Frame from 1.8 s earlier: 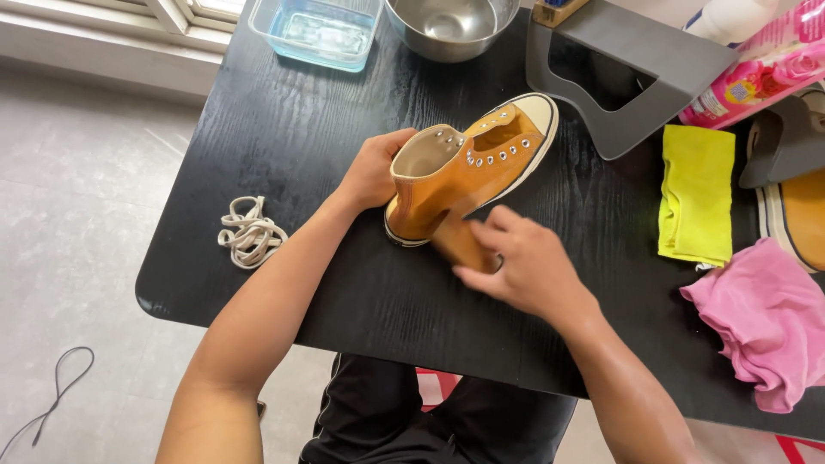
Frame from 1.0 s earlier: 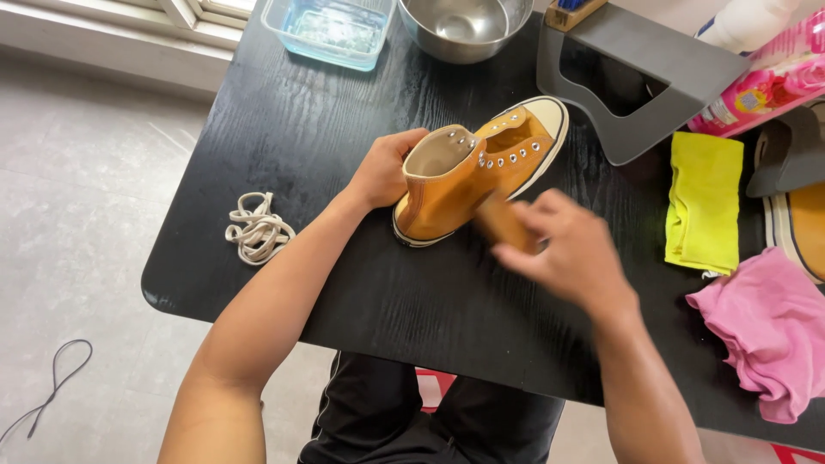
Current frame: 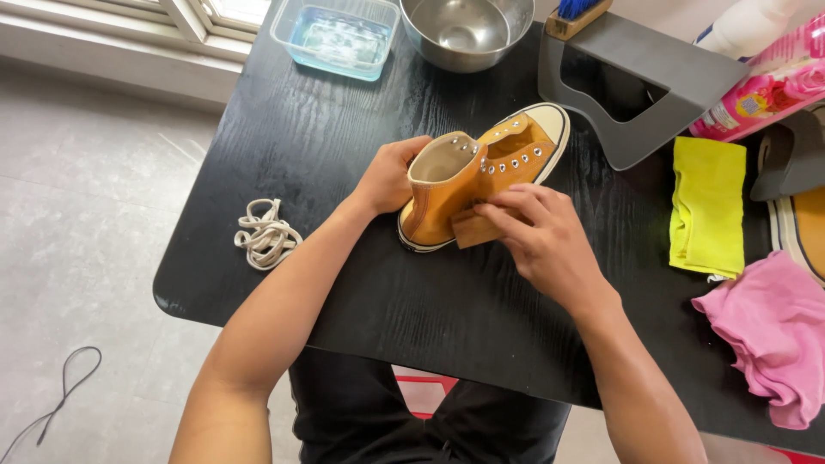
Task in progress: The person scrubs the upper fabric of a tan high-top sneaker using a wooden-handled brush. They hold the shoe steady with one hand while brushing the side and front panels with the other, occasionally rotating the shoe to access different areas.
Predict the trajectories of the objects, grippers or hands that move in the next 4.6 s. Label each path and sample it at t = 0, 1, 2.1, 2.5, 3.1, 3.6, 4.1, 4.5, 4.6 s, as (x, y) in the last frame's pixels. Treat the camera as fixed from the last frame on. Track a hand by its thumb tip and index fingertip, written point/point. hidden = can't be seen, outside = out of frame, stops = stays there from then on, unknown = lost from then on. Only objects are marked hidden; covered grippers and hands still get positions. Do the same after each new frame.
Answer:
wooden scrub brush: (485, 223) (515, 207) (426, 262) (482, 220) (491, 216) (514, 198) (508, 200) (469, 233) (498, 208)
right hand: (494, 232)/(481, 211) (524, 214)/(513, 193) (445, 255)/(425, 254) (493, 222)/(484, 210) (504, 216)/(491, 210) (531, 207)/(520, 190) (517, 211)/(508, 193) (480, 233)/(471, 224) (506, 215)/(500, 195)

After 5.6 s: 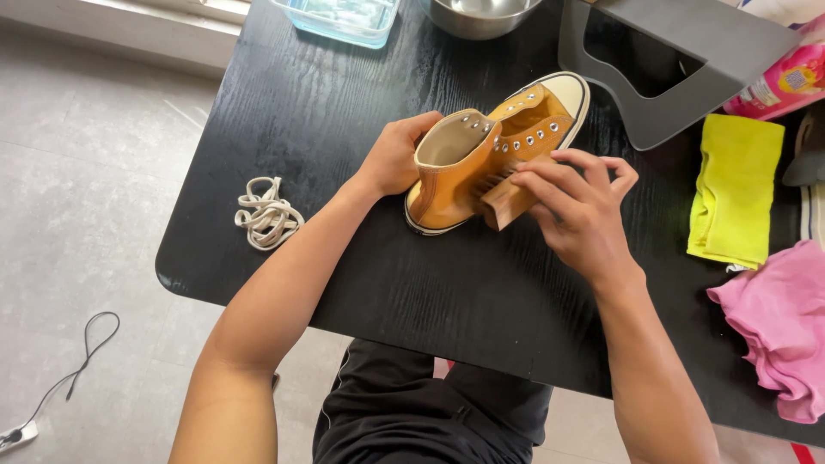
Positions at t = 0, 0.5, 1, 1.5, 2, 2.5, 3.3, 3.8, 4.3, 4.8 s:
wooden scrub brush: (513, 197) (520, 190) (518, 187) (498, 200) (421, 260) (427, 259) (463, 234) (484, 229) (492, 215) (507, 201)
right hand: (528, 196)/(519, 177) (532, 197)/(526, 170) (528, 199)/(525, 170) (508, 209)/(505, 186) (439, 265)/(418, 257) (443, 261)/(428, 256) (472, 244)/(467, 224) (491, 246)/(490, 217) (500, 234)/(503, 204) (516, 212)/(518, 185)

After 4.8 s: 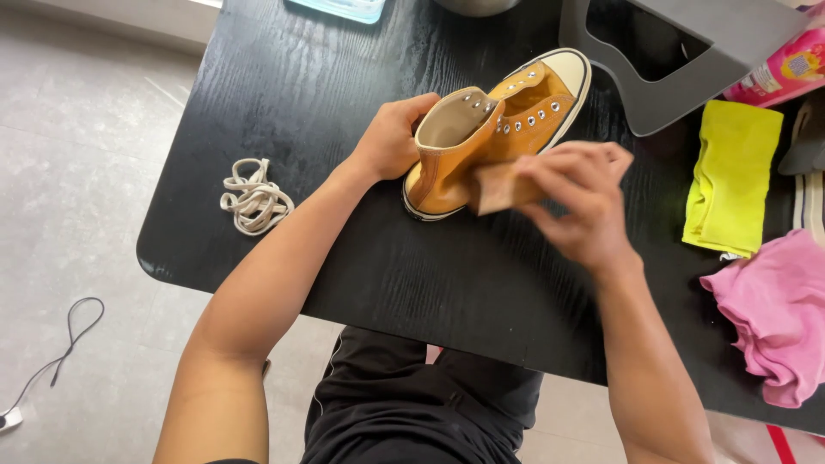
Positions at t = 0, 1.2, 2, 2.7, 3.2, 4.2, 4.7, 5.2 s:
wooden scrub brush: (507, 186) (477, 208) (449, 214) (480, 202) (435, 229) (475, 207) (505, 179) (521, 161)
right hand: (515, 197)/(519, 169) (484, 219)/(481, 196) (461, 222)/(451, 211) (495, 200)/(483, 187) (449, 234)/(435, 220) (481, 210)/(478, 194) (514, 180)/(506, 167) (540, 172)/(518, 144)

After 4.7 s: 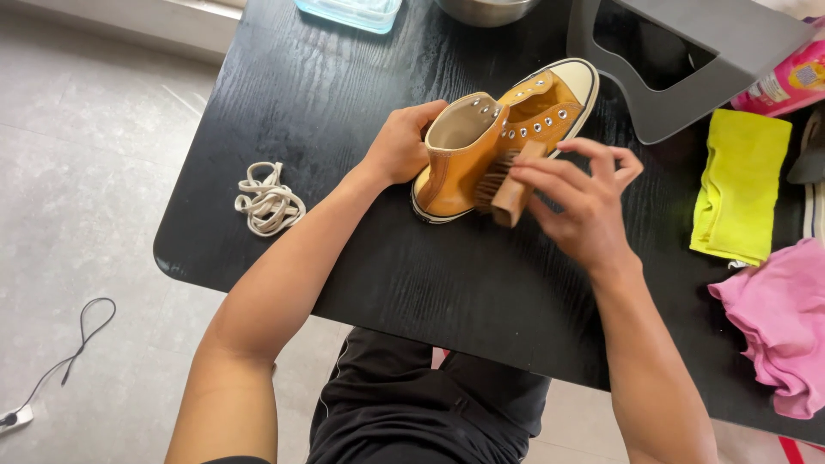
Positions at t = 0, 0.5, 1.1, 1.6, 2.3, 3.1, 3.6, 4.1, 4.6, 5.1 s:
wooden scrub brush: (513, 183) (529, 166) (530, 177) (532, 167) (491, 195) (549, 155) (514, 172) (505, 180) (491, 187) (543, 156)
left hand: (454, 144)/(449, 135) (454, 145)/(451, 135) (415, 86)/(435, 80) (473, 141)/(465, 127) (468, 139)/(436, 163) (472, 140)/(442, 168) (470, 140)/(432, 166) (468, 137)/(452, 149) (470, 138)/(448, 155) (472, 145)/(448, 161)
right hand: (523, 184)/(515, 171) (548, 177)/(527, 149) (511, 212)/(527, 166) (503, 194)/(512, 161) (454, 229)/(477, 188) (514, 174)/(541, 141) (482, 193)/(502, 164) (474, 211)/(487, 175) (457, 219)/(474, 180) (504, 187)/(532, 153)

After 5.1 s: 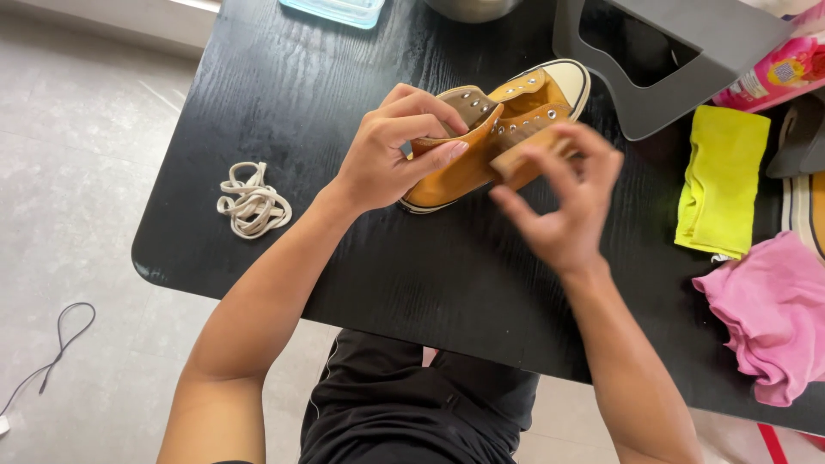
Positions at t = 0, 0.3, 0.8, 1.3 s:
wooden scrub brush: (532, 155) (523, 158) (518, 175) (516, 176)
left hand: (462, 145)/(437, 161) (462, 144)/(438, 162) (434, 153)/(416, 171) (426, 151)/(416, 170)
right hand: (494, 186)/(521, 151) (495, 185)/(506, 154) (486, 209)/(498, 171) (486, 210)/(496, 175)

